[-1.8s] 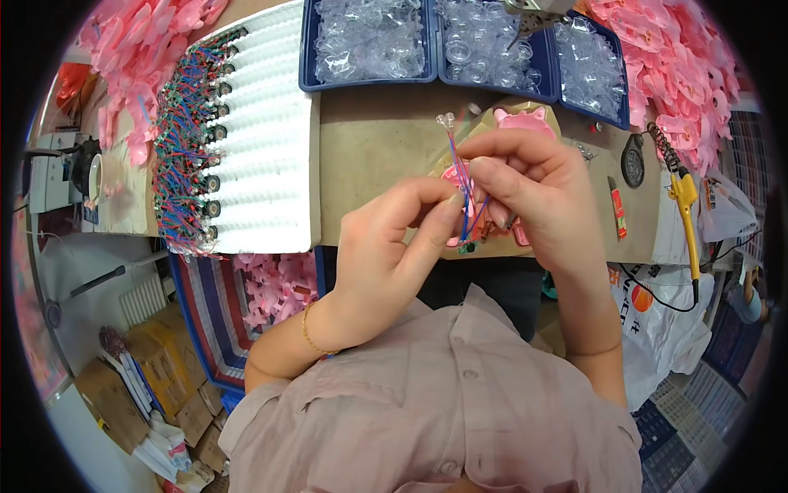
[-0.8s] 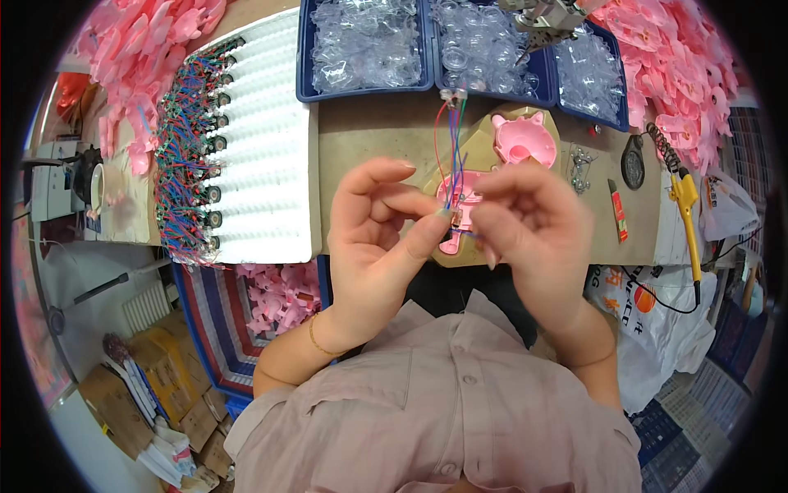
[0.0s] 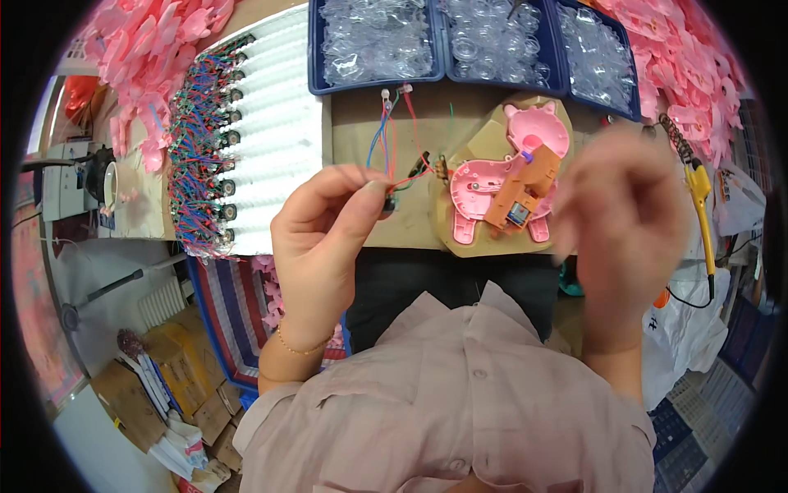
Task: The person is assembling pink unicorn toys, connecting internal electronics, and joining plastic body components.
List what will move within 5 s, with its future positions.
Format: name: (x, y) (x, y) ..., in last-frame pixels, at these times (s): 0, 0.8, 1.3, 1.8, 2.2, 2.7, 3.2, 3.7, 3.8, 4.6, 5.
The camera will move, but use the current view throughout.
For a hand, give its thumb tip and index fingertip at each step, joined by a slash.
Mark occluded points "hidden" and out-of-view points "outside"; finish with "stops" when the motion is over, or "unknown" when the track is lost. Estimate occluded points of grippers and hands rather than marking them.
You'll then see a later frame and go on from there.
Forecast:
colored wire harness with LEDs and speaker: (390, 179) (408, 277) (434, 189) (457, 238) (455, 243) (461, 243) (465, 240) (459, 220) (464, 215) (469, 239) (471, 238)
yellow soldering gun: (698, 190) (698, 190) (698, 190) (709, 205) (608, 310) (567, 310) (561, 310) (596, 307) (602, 302) (592, 289) (588, 287)
left hand: (379, 197)/(381, 182) (390, 298)/(380, 290) (435, 207)/(443, 194) (481, 241)/(481, 231) (482, 237)/(479, 232) (488, 237)/(482, 234) (488, 231)/(480, 228) (470, 238)/(475, 226) (470, 232)/(478, 221) (488, 228)/(481, 228) (491, 232)/(485, 229)
right hand: (555, 187)/(536, 171) (430, 260)/(425, 237) (661, 222)/(661, 211) (711, 215)/(721, 198) (617, 347)/(636, 291) (580, 343)/(568, 293) (568, 343)/(565, 295) (605, 340)/(593, 288) (608, 340)/(607, 286) (589, 357)/(631, 303) (587, 351)/(623, 312)

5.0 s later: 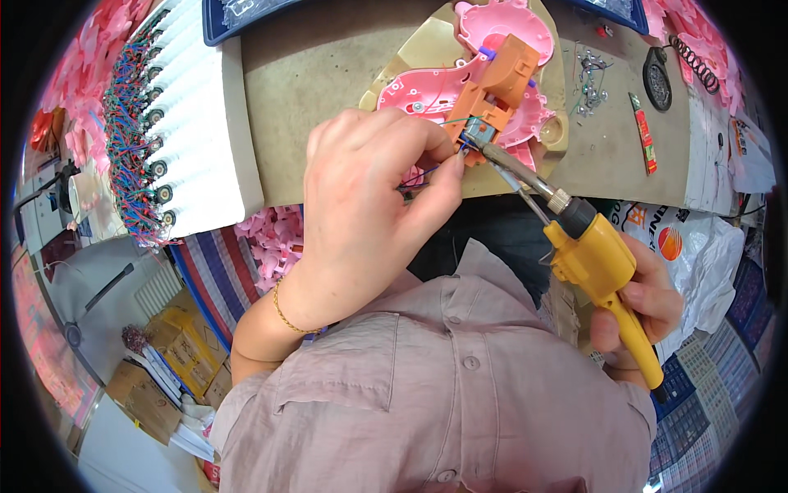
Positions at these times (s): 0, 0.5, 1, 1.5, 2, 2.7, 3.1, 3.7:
colored wire harness with LEDs and speaker: (415, 180) (410, 178) (402, 167) (429, 175) (432, 183) (429, 185) (421, 185) (421, 185)
orange gearbox: (494, 96) (494, 96) (494, 96) (494, 96) (494, 96) (494, 96) (494, 96) (456, 106)
yellow soldering gun: (592, 254) (625, 254) (645, 246) (623, 255) (593, 267) (600, 264) (650, 223) (655, 204)
left hand: (443, 168)/(432, 165) (438, 167)/(429, 158) (435, 158)/(439, 119) (448, 170)/(450, 161) (450, 169)/(447, 165) (447, 165)/(447, 163) (385, 108)/(329, 7) (425, 108)/(426, 89)
right hand: (587, 338)/(640, 289) (620, 342)/(675, 273) (627, 336)/(683, 270) (617, 347)/(659, 271) (589, 342)/(638, 282) (603, 329)/(642, 263) (653, 281)/(681, 237) (666, 252)/(681, 211)

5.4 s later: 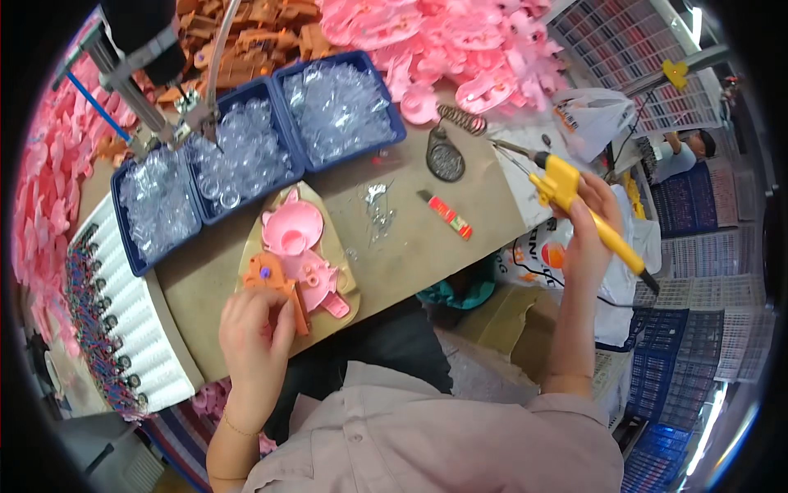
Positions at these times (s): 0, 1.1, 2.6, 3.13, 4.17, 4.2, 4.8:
colored wire harness with LEDs and speaker: hidden (217, 279) (241, 272) (245, 270) (238, 249) (236, 250) (235, 256)
orange gearbox: (275, 288) (311, 236) (306, 331) stops
yellow soldering gun: (560, 185) (512, 151) stops
left hand: (287, 308)/(282, 306) (228, 290)/(229, 267) (275, 332)/(262, 304) (265, 338)/(260, 303) (252, 267)/(262, 253) (250, 268)/(261, 253) (244, 260)/(243, 252)
right hand: (564, 205)/(574, 173) (346, 206)/(349, 198) (272, 296)/(265, 282) (271, 276)/(252, 254) (257, 242)/(237, 215) (257, 232)/(232, 207) (242, 223)/(238, 212)

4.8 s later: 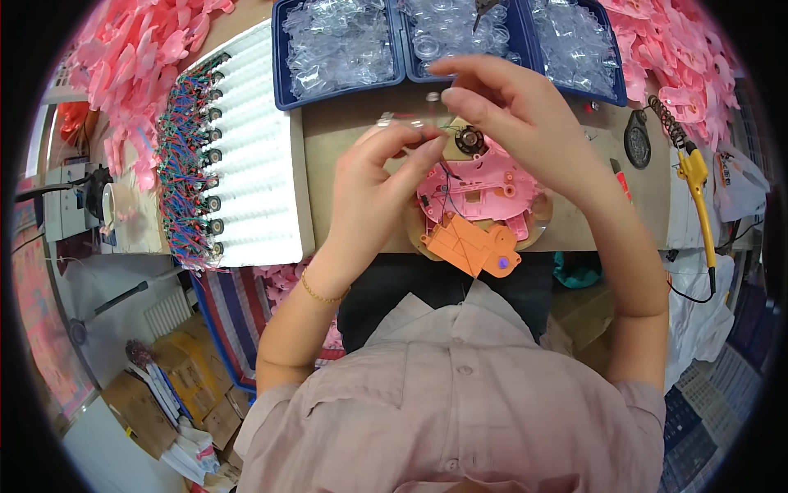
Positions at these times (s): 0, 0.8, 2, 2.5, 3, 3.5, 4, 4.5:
colored wire harness with LEDs and speaker: (430, 136) (455, 142) (465, 149) (470, 151) (451, 132) (434, 148) stops
orange gearbox: (473, 245) (473, 245) (473, 245) (473, 245) (468, 246) (473, 199) (474, 193) (493, 187)
left hand: (437, 144)/(433, 136) (451, 162)/(456, 139) (468, 161)/(465, 144) (470, 164)/(467, 149) (451, 144)/(443, 141) (423, 227)/(428, 202) (415, 227)/(430, 193) (476, 215)/(478, 188)
right hand: (455, 104)/(449, 91) (502, 190)/(497, 180) (483, 187)/(483, 177) (488, 185)/(485, 172) (482, 278)/(490, 219) (506, 217)/(482, 167) (514, 214)/(502, 158) (522, 191)/(526, 158)

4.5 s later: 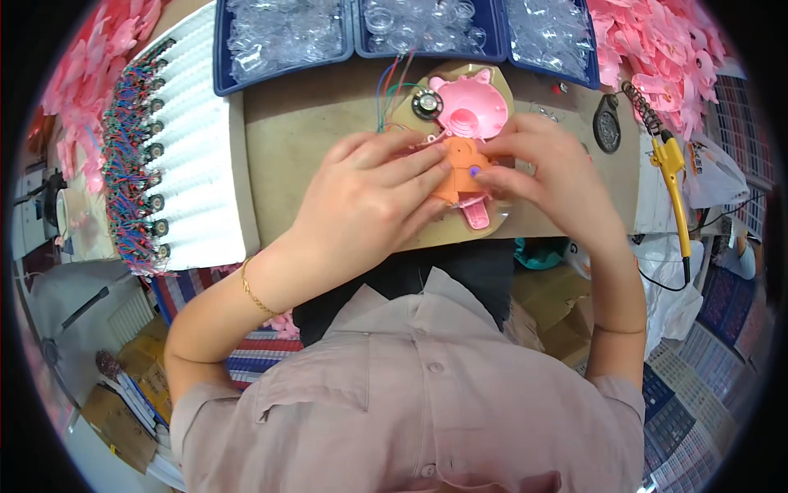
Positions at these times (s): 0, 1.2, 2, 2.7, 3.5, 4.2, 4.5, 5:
colored wire harness with LEDs and speaker: (387, 117) (418, 136) (422, 141) (421, 140) (449, 172) (488, 202) (429, 172) (435, 172)
left hand: (432, 202)/(435, 173) (409, 154)/(410, 143) (412, 154)/(414, 139) (409, 156)/(408, 142) (408, 198)/(426, 173) (468, 205)/(473, 189) (408, 215)/(421, 198) (435, 217)/(453, 198)
right hand: (484, 175)/(488, 141) (476, 125)/(469, 101) (480, 129)/(472, 110) (475, 120)/(466, 101) (471, 207)/(472, 190) (522, 205)/(514, 204) (525, 178)/(523, 176) (511, 201)/(513, 193)

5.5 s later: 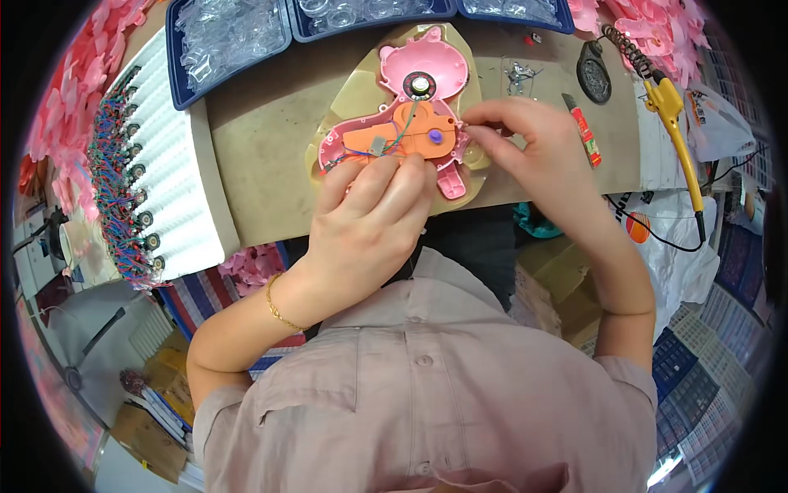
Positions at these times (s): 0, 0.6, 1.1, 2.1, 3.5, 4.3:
pink unicorn shell half with blue lever: hidden hidden hidden hidden (178, 202) (302, 129)
clear plastic dome: hidden hidden hidden (518, 49) (469, 153) hidden
left hand: (408, 197)/(419, 170) (414, 202)/(434, 167) (438, 263)/(436, 187) unknown
right hand: (476, 138)/(473, 123) (479, 145)/(477, 128) outside (520, 68)/(516, 35) (479, 188)/(475, 159) (409, 193)/(403, 182)

